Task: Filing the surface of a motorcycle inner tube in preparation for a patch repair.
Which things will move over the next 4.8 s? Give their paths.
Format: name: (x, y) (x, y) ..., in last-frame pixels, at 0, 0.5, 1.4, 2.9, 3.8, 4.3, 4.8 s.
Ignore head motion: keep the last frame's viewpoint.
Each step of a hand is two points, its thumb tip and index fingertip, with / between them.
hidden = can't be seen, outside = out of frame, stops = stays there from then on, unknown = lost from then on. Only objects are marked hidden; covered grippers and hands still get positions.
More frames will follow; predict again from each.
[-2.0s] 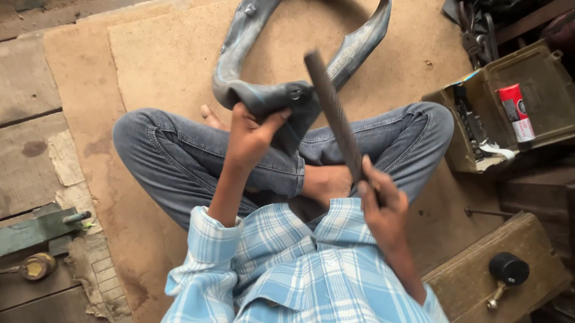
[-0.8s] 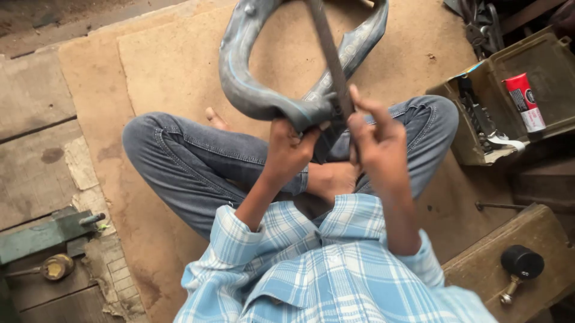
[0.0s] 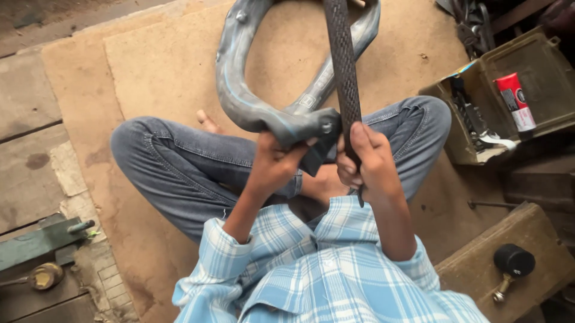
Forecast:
grey rubber inner tube: (237, 101) (230, 96) (223, 93) (214, 99) (235, 102) (234, 105) (213, 89)
long metal rasp file: (345, 81) (331, 92) (321, 104) (309, 120) (328, 88) (312, 98) (318, 146)
left hand: (314, 141)/(317, 128) (303, 134)/(303, 126) (290, 115)/(291, 104) (289, 111)/(294, 108) (322, 134)/(325, 126) (301, 134)/(302, 126) (265, 100)/(267, 93)
right hand: (359, 125)/(344, 148) (343, 158)/(337, 177) (339, 168)/(334, 186) (334, 167)/(330, 183) (347, 125)/(336, 148) (334, 144)/(326, 168) (342, 183)/(334, 202)

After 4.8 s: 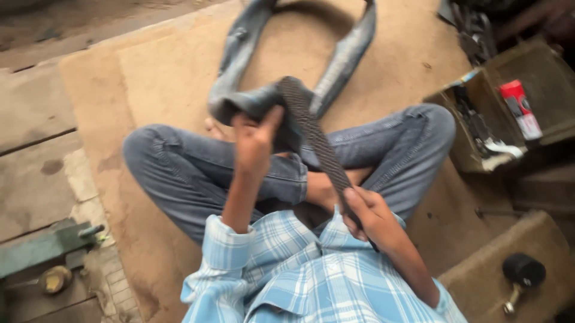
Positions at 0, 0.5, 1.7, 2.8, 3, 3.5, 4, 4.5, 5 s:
grey rubber inner tube: (224, 99) (229, 100) (230, 106) (248, 113) (237, 111) (252, 120) (250, 122) (244, 124) (226, 116)
long metal rasp file: (323, 154) (328, 132) (347, 134) (343, 99) (343, 128) (363, 110) (348, 94) (341, 145) (330, 149)
left hand: (273, 109)/(274, 103) (296, 106)/(299, 100) (310, 121)/(310, 112) (334, 143)/(338, 135) (323, 127)/(325, 117) (342, 150)/(345, 138) (333, 159)/(337, 147) (316, 158)/(319, 143) (300, 136)/(304, 130)
right hand: (346, 191)/(339, 210) (355, 175)/(348, 193) (364, 175)/(357, 190) (360, 148)/(349, 166) (369, 169)/(356, 186) (381, 148)/(363, 170) (362, 147)/(350, 172) (360, 184)/(353, 204) (352, 190)/(346, 210)

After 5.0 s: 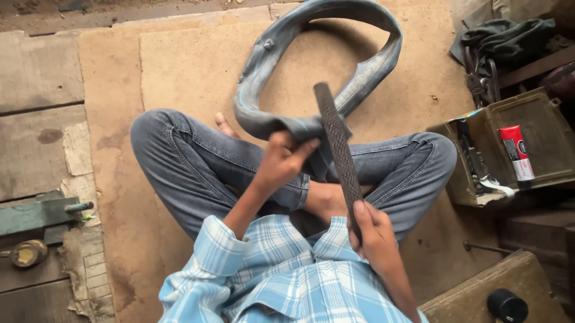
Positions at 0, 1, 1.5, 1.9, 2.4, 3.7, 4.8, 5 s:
grey rubber inner tube: (250, 115) (257, 122) (265, 119) (244, 104) (247, 115) (244, 117) (252, 115) (254, 111)
long metal rasp file: (342, 161) (345, 125) (345, 124) (338, 146) (345, 145) (337, 162) (357, 146) (342, 149)
left hand: (317, 145)/(321, 139) (328, 166)/(332, 154) (332, 168)/(338, 160) (316, 131)/(319, 120) (322, 148)/(324, 134) (316, 141)/(320, 134) (325, 143)/(327, 134) (324, 144)/(328, 133)
right hand: (359, 203)/(350, 223) (360, 162)/(354, 187) (358, 161)/(346, 182) (358, 188)/(355, 213) (361, 183)/(354, 205) (355, 202)/(348, 221) (369, 190)/(359, 209) (356, 190)/(348, 206)

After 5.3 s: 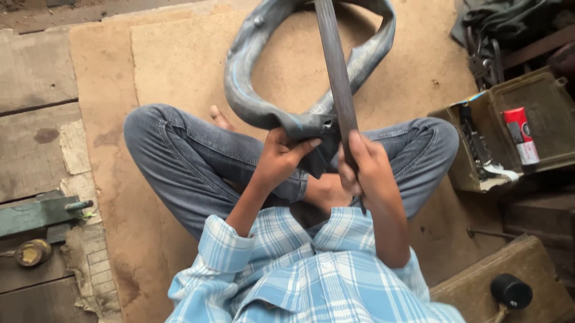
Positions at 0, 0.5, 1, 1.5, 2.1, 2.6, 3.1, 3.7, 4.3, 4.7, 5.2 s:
grey rubber inner tube: (244, 104) (241, 101) (242, 110) (247, 82) (236, 81) (245, 94) (257, 101) (255, 104) (254, 100) (262, 104) (264, 103)
long metal rasp file: (341, 94) (324, 94) (317, 96) (342, 107) (336, 127) (331, 84) (344, 88) (346, 94) (353, 96) (354, 95) (357, 101)
left hand: (317, 143)/(319, 134) (310, 131)/(310, 116) (305, 134)/(304, 127) (298, 94)/(298, 82) (279, 83)/(278, 74) (312, 116)/(316, 107) (330, 136)/(331, 131) (329, 136)/(333, 132) (332, 128)/(335, 124) (341, 141)/(343, 141) (347, 145)/(348, 132)
right hand: (355, 133)/(343, 155) (341, 140)/(332, 160) (336, 150)/(327, 168) (361, 175)/(351, 194) (359, 181)/(351, 201) (355, 139)/(345, 163) (360, 140)/(349, 163) (359, 142)/(347, 166) (367, 141)/(357, 166) (363, 148)/(355, 170) (365, 150)/(356, 176)

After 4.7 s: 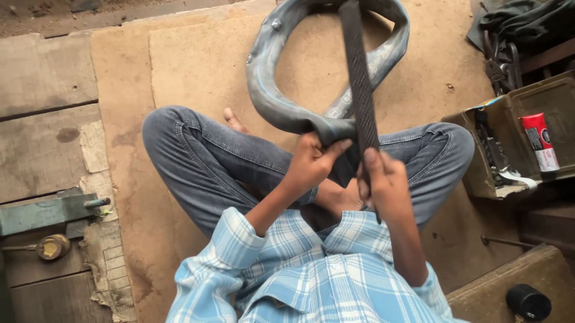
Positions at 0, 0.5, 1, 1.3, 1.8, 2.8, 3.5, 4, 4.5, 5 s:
grey rubber inner tube: (270, 107) (273, 105) (248, 97) (254, 110) (263, 103) (265, 88) (261, 89) (261, 91) (257, 89) (256, 84)
long metal rasp file: (362, 99) (364, 105) (342, 132) (351, 116) (440, 93) (473, 108) (343, 85) (343, 86) (333, 97) (336, 134)
left hand: (348, 144)/(350, 144) (354, 148)/(355, 135) (322, 113)/(327, 117) (332, 128)/(338, 125) (341, 133)/(346, 130) (326, 116)/(324, 100) (320, 120)/(324, 113) (323, 126)/(325, 120) (315, 116)/(315, 106) (312, 114)/(316, 105)
right hand: (370, 151)/(361, 174) (372, 154)/(363, 179) (354, 179)/(348, 199) (365, 161)/(357, 183) (448, 153)/(416, 169) (459, 176)/(433, 187) (357, 127)/(343, 148) (357, 127)/(343, 150) (348, 143)/(341, 165) (353, 173)/(350, 185)

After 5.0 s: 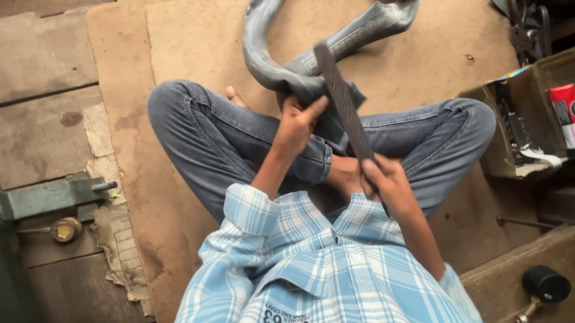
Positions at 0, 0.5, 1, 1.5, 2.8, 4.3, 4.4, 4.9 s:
grey rubber inner tube: (263, 68) (273, 68) (270, 75) (266, 80) (254, 75) (275, 78) (281, 83) (260, 70)
long metal rasp file: (349, 121) (348, 99) (342, 124) (350, 101) (340, 103) (363, 74) (371, 62) (351, 96)
left hand: (323, 100)/(327, 90) (328, 102)/(331, 89) (315, 91)/(319, 87) (331, 88)/(335, 81) (313, 78)/(317, 74) (342, 94)/(343, 85) (350, 97)/(351, 87) (322, 84)/(324, 81)
right hand: (366, 163)/(362, 175) (365, 167)/(369, 141) (358, 181)/(369, 155) (366, 170)/(379, 144) (360, 176)/(368, 150) (363, 151)/(374, 129) (366, 129)/(378, 107) (372, 172)/(378, 147)

